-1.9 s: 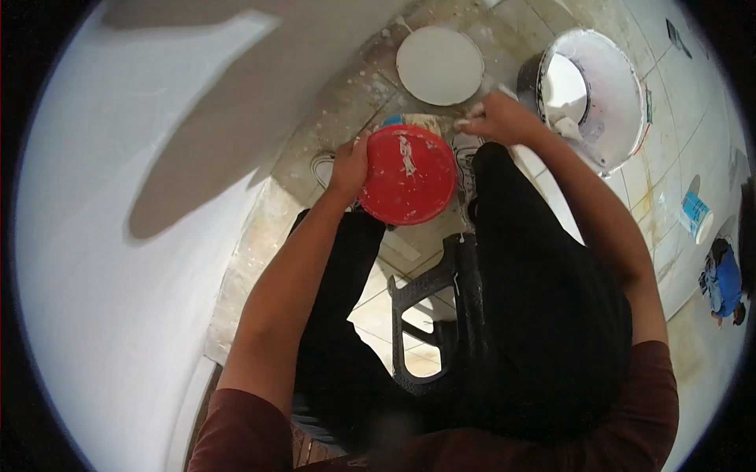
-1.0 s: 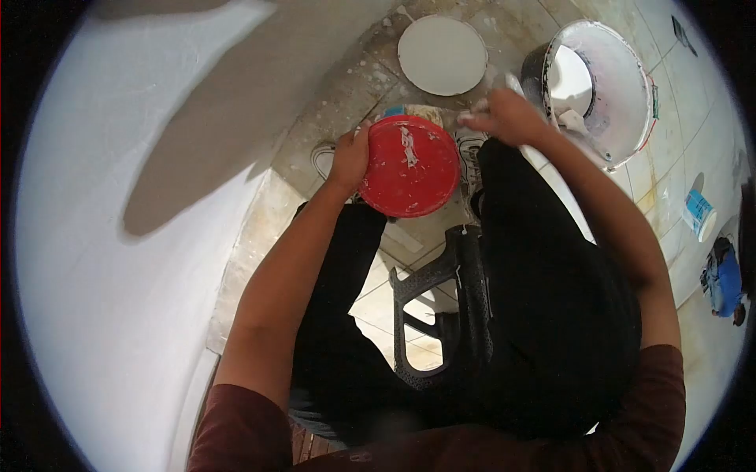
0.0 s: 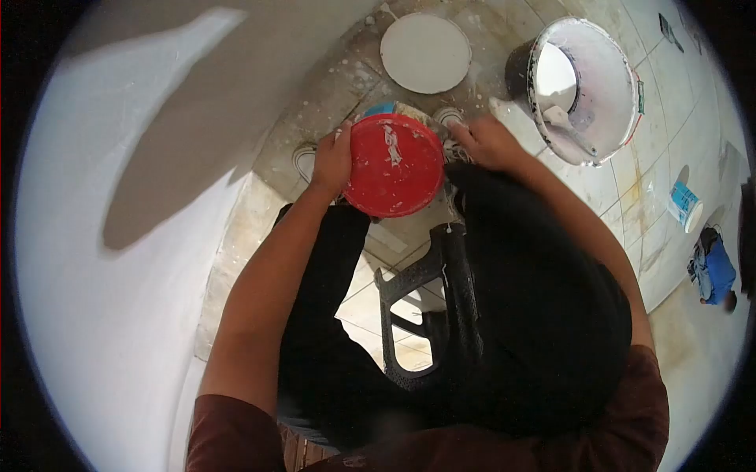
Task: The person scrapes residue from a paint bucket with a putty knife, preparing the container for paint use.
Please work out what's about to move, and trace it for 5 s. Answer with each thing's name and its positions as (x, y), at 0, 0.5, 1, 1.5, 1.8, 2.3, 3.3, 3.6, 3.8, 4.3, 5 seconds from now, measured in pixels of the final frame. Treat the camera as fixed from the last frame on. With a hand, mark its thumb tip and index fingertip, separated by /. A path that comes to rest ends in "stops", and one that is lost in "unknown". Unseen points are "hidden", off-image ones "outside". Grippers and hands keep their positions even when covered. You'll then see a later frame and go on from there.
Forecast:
blue paint bucket with red lid: (393, 163) (393, 165) (392, 166) (390, 168) (403, 178) (406, 181) (391, 169) stops
putty knife with wooden handle: (446, 133) (447, 145) (436, 134) (439, 133) (439, 136) (455, 128) (443, 121) (429, 116) (431, 123) (442, 139) (446, 155)
left hand: (348, 119)/(354, 127) (347, 122)/(353, 138) (349, 123)/(352, 137) (350, 128)/(349, 130) (410, 149)/(399, 117) (390, 164)/(397, 124) (357, 136)/(342, 131) (358, 135)/(344, 127) (357, 133)/(341, 123) (359, 135)/(347, 127) (365, 139)/(352, 131)
right hand: (449, 128)/(465, 141) (475, 82)/(461, 99) (450, 109)/(442, 110) (449, 110)/(440, 128) (444, 154)/(456, 168) (468, 136)/(491, 135) (451, 122)/(486, 117) (435, 117)/(470, 101) (441, 126)/(472, 113) (444, 133)/(474, 138) (442, 92)/(445, 68)

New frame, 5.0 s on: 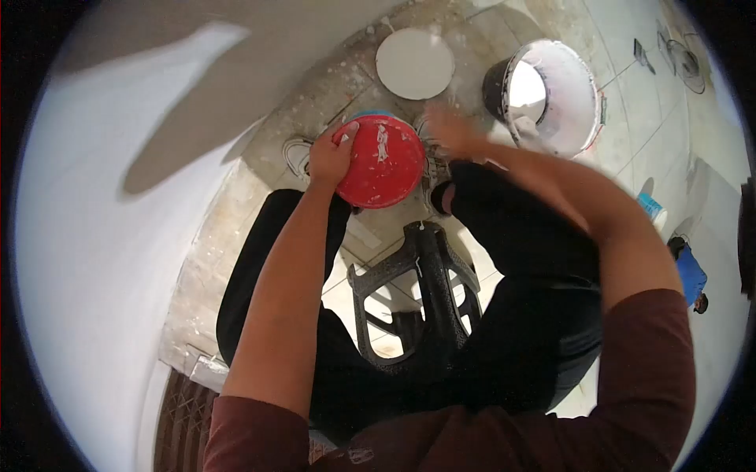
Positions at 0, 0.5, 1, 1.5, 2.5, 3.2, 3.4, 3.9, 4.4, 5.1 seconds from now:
blue paint bucket with red lid: (380, 159) (387, 167) (393, 179) (392, 180) (344, 176) (344, 188) (348, 189) (352, 190) (356, 190) (354, 177)
putty knife with wooden handle: (429, 149) (442, 179) (441, 206) (437, 208) (390, 215) (374, 239) (378, 236) (380, 242) (377, 240) (401, 209)
left hand: (359, 130)/(345, 124) (373, 131)/(356, 121) (388, 142)/(377, 127) (394, 146)/(381, 131) (308, 149)/(303, 149) (323, 153)/(313, 148) (328, 157)/(316, 153) (334, 158)/(322, 152) (333, 156)/(322, 153) (307, 178)/(307, 178)
right hand: (428, 97)/(431, 78) (463, 94)/(454, 107) (469, 135)/(457, 149) (441, 182)/(440, 201) (429, 157)/(417, 171) (413, 188)/(399, 191) (438, 188)/(422, 190) (409, 220)/(396, 221) (382, 218)/(373, 228) (395, 186)/(401, 210)

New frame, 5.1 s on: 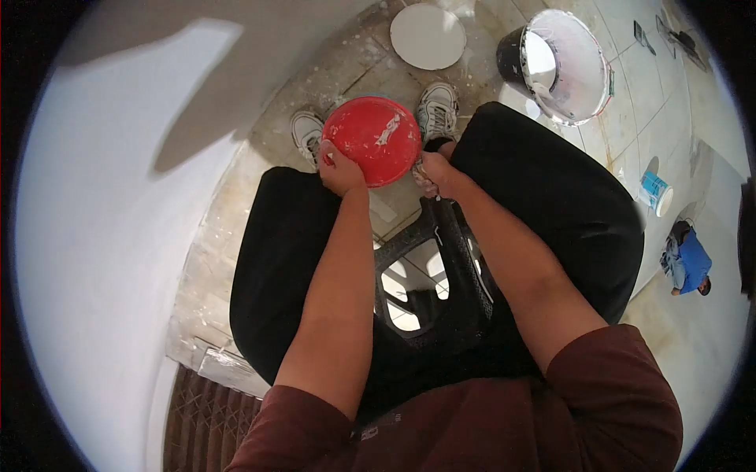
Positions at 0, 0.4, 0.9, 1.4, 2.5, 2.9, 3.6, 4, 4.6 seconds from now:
blue paint bucket with red lid: (372, 140) (374, 140) (375, 140) (386, 157) (387, 143) (387, 142) (381, 128) (381, 134) (382, 136)
putty knife with wooden handle: (421, 172) (419, 177) (425, 172) (425, 166) (423, 121) (428, 121) (427, 120) (430, 136) (437, 164)
left hand: (325, 141)/(324, 143) (327, 139)/(326, 142) (328, 139)/(327, 143) (409, 148)/(421, 117) (381, 134)/(397, 94) (397, 121)/(403, 87) (365, 103)/(327, 93) (372, 106)/(338, 90) (376, 110)/(343, 91)
right hand: (413, 152)/(420, 175) (417, 153)/(418, 178) (424, 168)/(425, 182) (416, 166)/(420, 181) (418, 120)/(434, 135) (424, 121)/(438, 135) (426, 114)/(436, 132) (426, 130)/(441, 149) (447, 106)/(440, 134)

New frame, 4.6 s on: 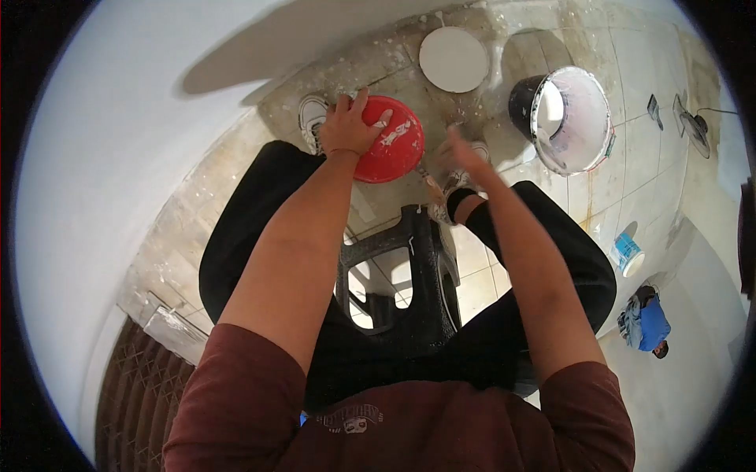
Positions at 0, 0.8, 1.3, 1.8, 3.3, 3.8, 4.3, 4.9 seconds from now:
blue paint bucket with red lid: (387, 140) (389, 148) (386, 158) (406, 125) (408, 131) (407, 135) (412, 141) (429, 159)
putty knife with wooden handle: (429, 179) (405, 202) (385, 209) (445, 156) (454, 164) (430, 181) (433, 195) (469, 166)
left hand: (390, 116)/(364, 89) (394, 130)/(375, 98) (398, 135)/(378, 109) (383, 90)/(362, 91) (381, 91)/(370, 86) (385, 103)/(376, 98) (394, 104)/(382, 100) (462, 137)/(465, 125)
right hand: (454, 129)/(439, 152) (461, 166)/(441, 167) (404, 184)/(384, 194) (444, 143)/(437, 159) (472, 117)/(457, 127) (469, 152)/(448, 157) (460, 149)/(433, 157) (458, 159)/(454, 172)

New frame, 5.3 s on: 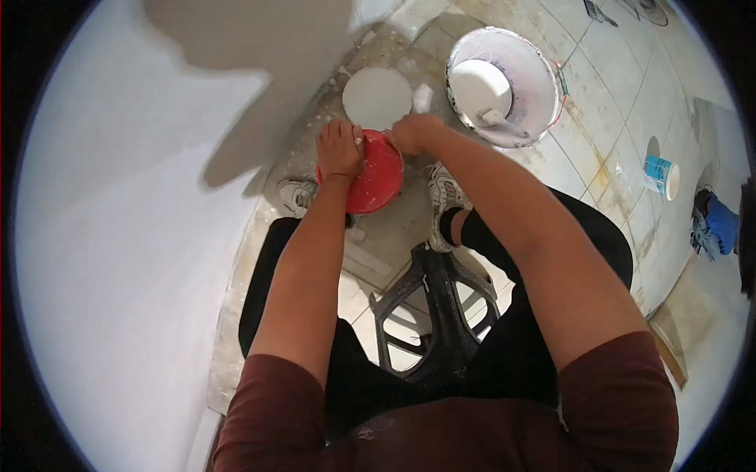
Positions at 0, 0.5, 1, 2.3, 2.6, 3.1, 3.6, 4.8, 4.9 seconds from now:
blue paint bucket with red lid: (372, 172) (370, 173) (372, 173) (371, 177) (371, 177) (364, 175) (365, 179) (380, 197) (380, 197)
putty knife with wooden handle: (390, 136) (404, 145) (401, 134) (410, 168) (410, 170) (412, 169) (424, 175) (423, 233) (423, 227)
left hand: (358, 128)/(350, 126) (363, 132)/(357, 128) (364, 134)/(356, 130) (366, 130)/(361, 130) (369, 132)/(363, 131) (342, 164)/(317, 161) (346, 164)/(322, 160) (370, 173)/(349, 162) (369, 176)/(348, 166)
right hand: (390, 133)/(404, 136) (410, 137)/(424, 149) (407, 128)/(421, 132) (418, 180)/(420, 173) (417, 186)/(425, 178) (413, 182)/(423, 176) (425, 190)/(440, 187) (415, 241)/(420, 233) (409, 243)/(413, 239)

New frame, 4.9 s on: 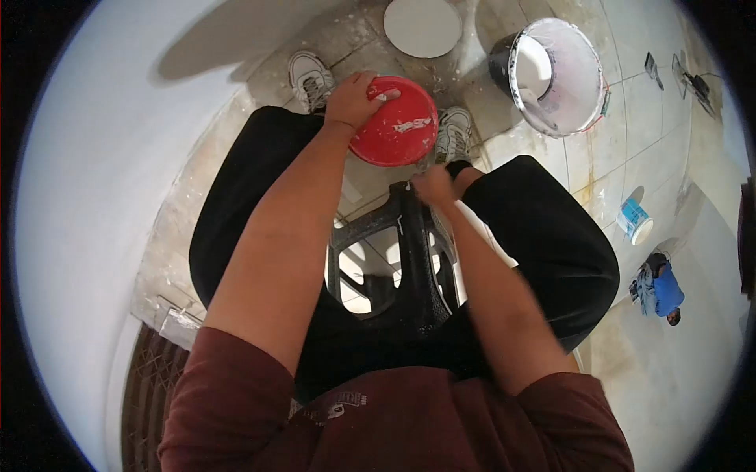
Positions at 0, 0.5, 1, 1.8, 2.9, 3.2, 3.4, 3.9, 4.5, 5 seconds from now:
blue paint bucket with red lid: (396, 122) (407, 107) (407, 81) (409, 87) (406, 94) (406, 95) (406, 98) (403, 104) (401, 110) (407, 111)
putty knife with wooden handle: (421, 169) (441, 147) (455, 112) (454, 113) (447, 122) (448, 130) (443, 141) (433, 154) (436, 150) (430, 160)
left hand: (395, 95)/(372, 76) (377, 74)/(361, 72) (373, 53)/(352, 55) (374, 58)/(352, 57) (377, 65)/(359, 58) (378, 62)/(361, 55) (378, 66)/(363, 58) (381, 69)/(367, 58) (385, 76)/(372, 65) (387, 75)/(375, 65)
right hand: (402, 180)/(405, 177) (438, 149)/(446, 154) (450, 121)/(458, 125) (454, 135)/(462, 138) (430, 150)/(437, 151) (445, 139)/(454, 139) (424, 164)/(433, 168) (427, 171)/(439, 168) (425, 168)/(433, 170) (420, 171)/(426, 176)

